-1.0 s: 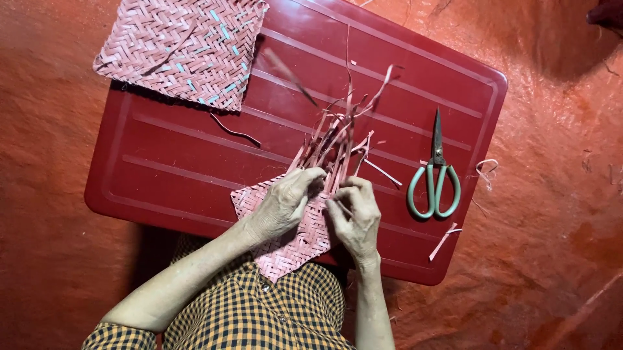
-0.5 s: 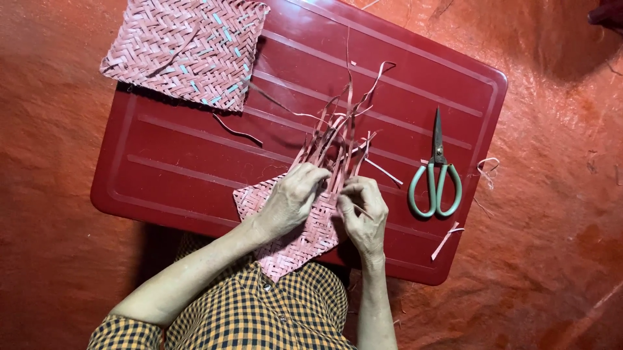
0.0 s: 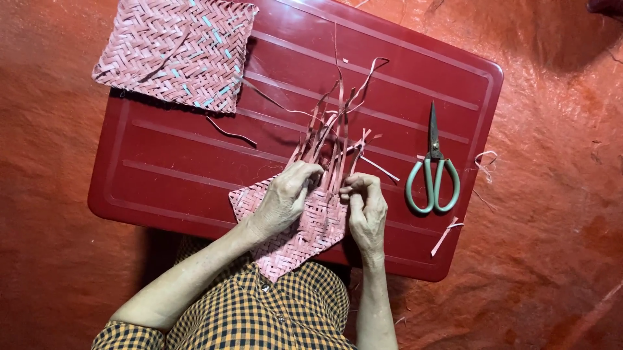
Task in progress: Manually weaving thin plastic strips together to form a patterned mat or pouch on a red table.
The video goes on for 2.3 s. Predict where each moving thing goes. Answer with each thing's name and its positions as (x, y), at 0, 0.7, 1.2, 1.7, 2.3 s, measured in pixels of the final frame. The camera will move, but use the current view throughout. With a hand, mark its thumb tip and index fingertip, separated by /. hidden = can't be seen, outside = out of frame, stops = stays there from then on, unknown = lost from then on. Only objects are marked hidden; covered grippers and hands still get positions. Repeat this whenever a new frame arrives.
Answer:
left hand: (307, 181)/(325, 170) (312, 180)/(326, 173) (322, 169)/(331, 159) (314, 176)/(338, 176) (325, 165)/(331, 158)
right hand: (358, 191)/(353, 187) (349, 189)/(340, 190) stops

